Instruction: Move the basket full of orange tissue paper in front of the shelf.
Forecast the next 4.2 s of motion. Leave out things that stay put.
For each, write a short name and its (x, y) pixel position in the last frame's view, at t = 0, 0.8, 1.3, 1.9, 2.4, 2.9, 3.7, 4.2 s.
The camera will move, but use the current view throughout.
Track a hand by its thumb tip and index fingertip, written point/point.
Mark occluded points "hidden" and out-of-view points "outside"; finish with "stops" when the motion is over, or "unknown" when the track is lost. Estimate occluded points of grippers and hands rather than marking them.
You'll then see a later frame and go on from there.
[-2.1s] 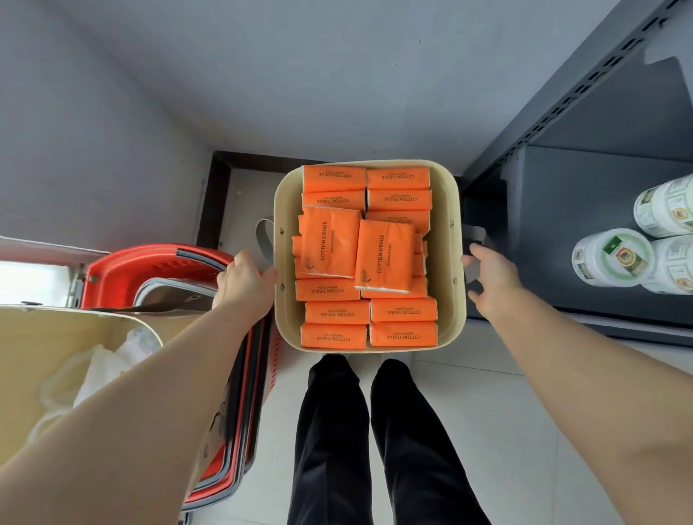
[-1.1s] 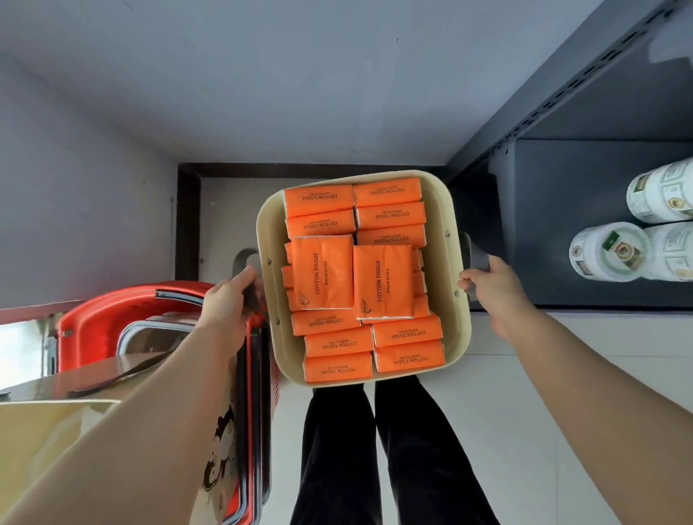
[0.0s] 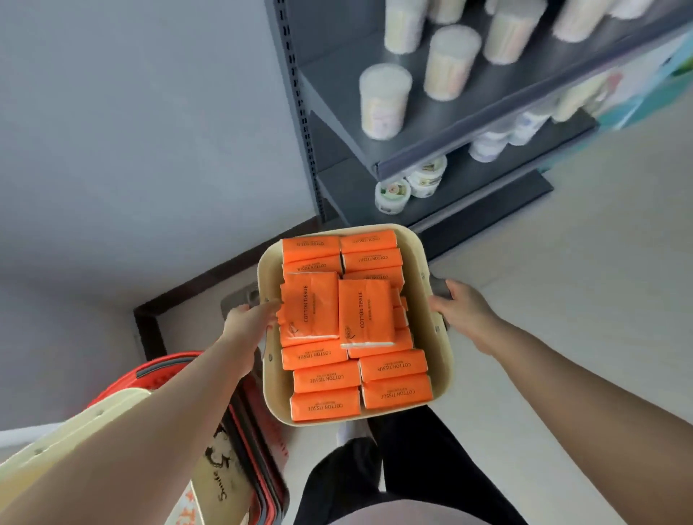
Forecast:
beige basket with handles: (355, 325) outside outside outside outside outside outside outside
left hand: (284, 302)/(277, 312) outside outside outside outside outside outside outside
right hand: (427, 296)/(429, 288) outside outside outside outside outside outside outside

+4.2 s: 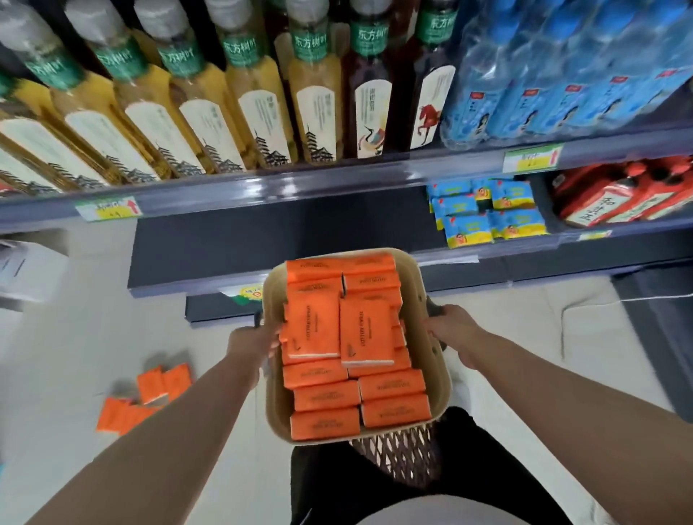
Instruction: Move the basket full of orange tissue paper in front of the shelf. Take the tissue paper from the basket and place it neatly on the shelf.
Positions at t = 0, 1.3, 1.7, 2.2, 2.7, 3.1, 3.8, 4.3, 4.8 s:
beige basket with handles: (356, 346) (378, 344) (378, 337) stops
orange tissue pack: (313, 325) (313, 325) (313, 325) (361, 342) (342, 352) (341, 348) (371, 340) (364, 350) (366, 359)
orange tissue pack: (366, 331) (366, 331) (366, 331) (398, 352) (384, 356) (396, 349) (406, 347) (410, 352) (405, 349)
left hand: (286, 329)/(280, 335) (330, 327)/(322, 328) (349, 291)/(350, 280) (356, 312)/(345, 300) (343, 320)/(336, 320) (340, 329)/(324, 333) (365, 339)/(352, 306) (355, 327)/(343, 318) (363, 347)/(372, 317)
right hand: (417, 325)/(417, 323) (439, 316)/(449, 302) (382, 301)/(376, 292) (400, 322)/(408, 303) (384, 339)/(386, 314) (398, 332)/(391, 309) (415, 335)/(406, 312) (410, 331)/(412, 307) (410, 332)/(410, 308)

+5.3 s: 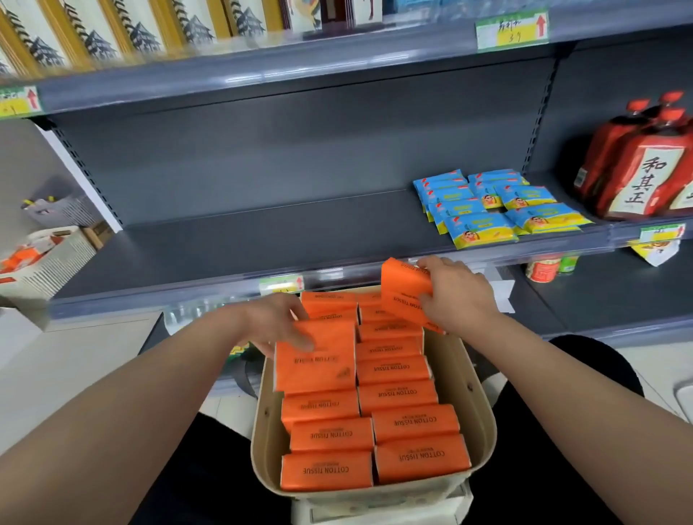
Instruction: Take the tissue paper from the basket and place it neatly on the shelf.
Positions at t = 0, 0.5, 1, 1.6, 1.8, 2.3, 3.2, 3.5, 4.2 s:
orange tissue pack: (316, 355) (335, 204) (376, 184) (373, 165) stops
orange tissue pack: (409, 294) (391, 219) (391, 220) (377, 202) (372, 196) (375, 191) (377, 183) stops
orange tissue pack: (393, 370) (393, 370) (393, 370) (393, 370) (393, 370) (393, 370) (393, 370) (377, 352) (381, 323)
left hand: (312, 350)/(310, 325) (320, 199)/(320, 188) (361, 183)/(365, 170) (331, 170)/(342, 153) (329, 169)/(339, 152) (334, 173)/(346, 159) (316, 314)/(319, 299) (326, 320)/(330, 306) (328, 327)/(329, 320)
right hand: (426, 289)/(419, 257) (413, 207)/(397, 186) (410, 201)/(394, 182) (391, 181)/(379, 167) (386, 177)/(375, 163) (389, 193)/(380, 172) (376, 340)/(376, 337) (371, 342)/(376, 344) (384, 303)/(381, 275)

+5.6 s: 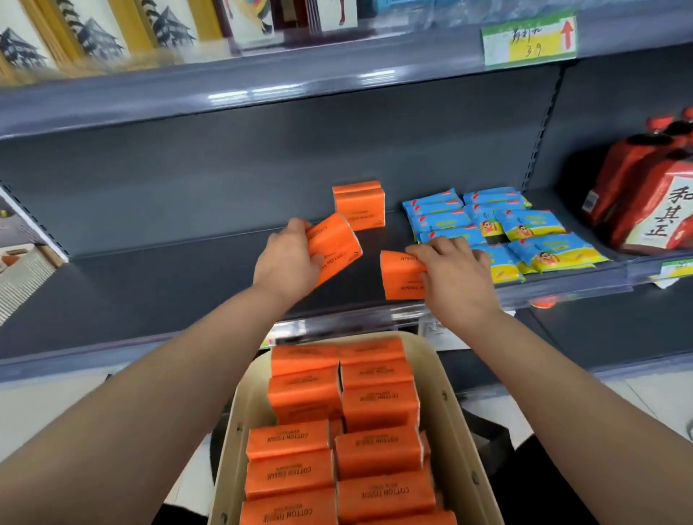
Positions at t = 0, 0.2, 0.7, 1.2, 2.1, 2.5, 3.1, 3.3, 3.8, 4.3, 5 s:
orange tissue pack: (330, 249) (338, 247) (366, 224) (366, 217) (362, 204) stops
orange tissue pack: (404, 275) (397, 258) (390, 260) (384, 256) (364, 229) (366, 220) stops
orange tissue pack: (305, 390) (305, 390) (305, 390) (305, 390) (305, 390) (305, 390) (305, 390) (316, 388) (320, 394) (318, 308) (366, 251)
orange tissue pack: (380, 404) (380, 404) (380, 404) (380, 404) (380, 404) (380, 404) (380, 404) (372, 395) (375, 392) (395, 323) (407, 274)
left hand: (315, 253)/(306, 227) (322, 244)/(325, 225) (357, 222)/(355, 202) (350, 199)/(343, 183) (314, 237)/(317, 214) (306, 346)/(310, 326) (291, 384)/(299, 369) (297, 388)/(302, 365) (307, 387)/(307, 370) (308, 302)/(300, 276) (351, 245)/(357, 223)
right hand: (430, 275)/(410, 244) (419, 251)/(401, 224) (410, 254)/(391, 225) (402, 246)/(383, 220) (374, 263)/(361, 235) (370, 398)/(367, 376) (380, 402)/(373, 377) (391, 385)/(376, 353) (396, 388)/(385, 361) (420, 328)/(403, 294) (431, 271)/(412, 240)

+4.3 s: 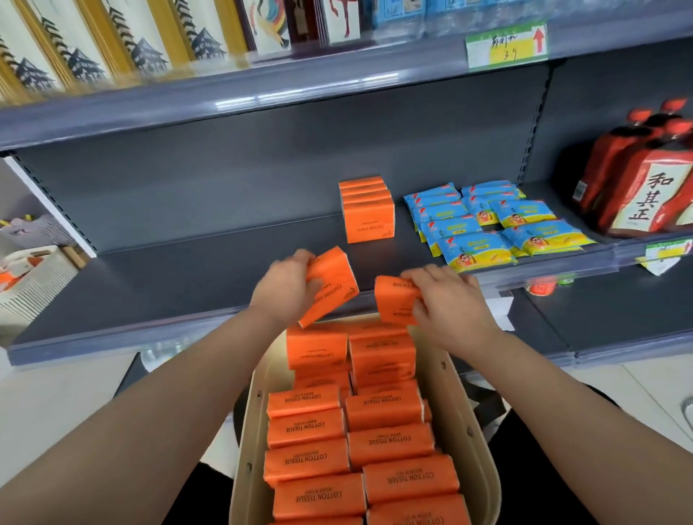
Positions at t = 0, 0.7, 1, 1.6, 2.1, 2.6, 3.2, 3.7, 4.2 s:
orange tissue pack: (328, 285) (370, 239) (379, 225) (369, 213) stops
orange tissue pack: (397, 300) (409, 253) (408, 252) (367, 240) (364, 235) (372, 230) stops
orange tissue pack: (317, 345) (317, 345) (317, 345) (317, 345) (317, 345) (317, 345) (326, 346) (325, 331) (363, 257)
orange tissue pack: (382, 356) (382, 356) (382, 356) (382, 356) (382, 356) (382, 356) (381, 349) (391, 338) (427, 309)
left hand: (319, 279)/(311, 257) (357, 233)/(361, 213) (368, 222)/(371, 203) (319, 213)/(319, 199) (316, 232)/(319, 214) (309, 301)/(313, 281) (307, 341)/(314, 321) (302, 329)/(305, 311) (346, 258)/(345, 235)
right hand: (418, 298)/(403, 269) (429, 254)/(411, 226) (430, 259)/(412, 229) (384, 230)/(367, 213) (384, 251)/(368, 225) (376, 355)/(372, 337) (393, 349)/(379, 325) (406, 330)/(389, 308) (450, 303)/(428, 275)

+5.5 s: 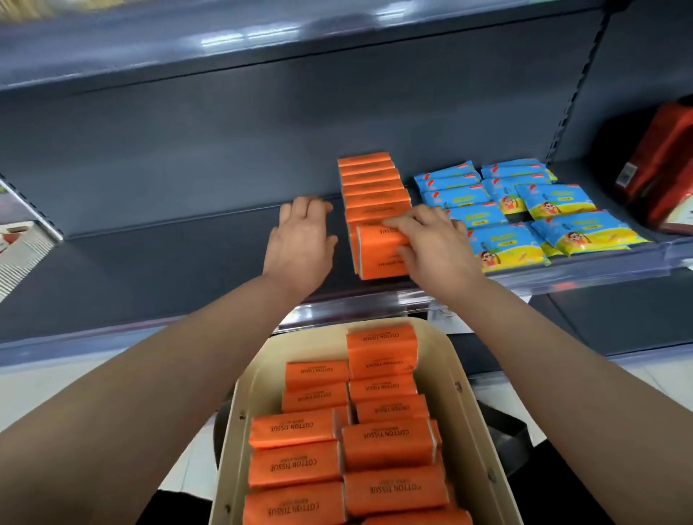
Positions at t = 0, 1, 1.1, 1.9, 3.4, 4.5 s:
orange tissue pack: (293, 429) (293, 429) (293, 429) (308, 419) (298, 199) (306, 179)
orange tissue pack: (382, 350) (382, 350) (382, 350) (379, 385) (359, 154) (306, 151)
left hand: (330, 233)/(324, 204) (305, 326)/(311, 301) (299, 341)/(306, 317) (306, 407)/(305, 392) (274, 194)/(281, 180) (254, 177)/(252, 155)
right hand: (403, 246)/(386, 216) (384, 355)/(374, 324) (384, 360)/(376, 329) (394, 381)/(380, 349) (382, 145)/(367, 125) (321, 147)/(307, 126)

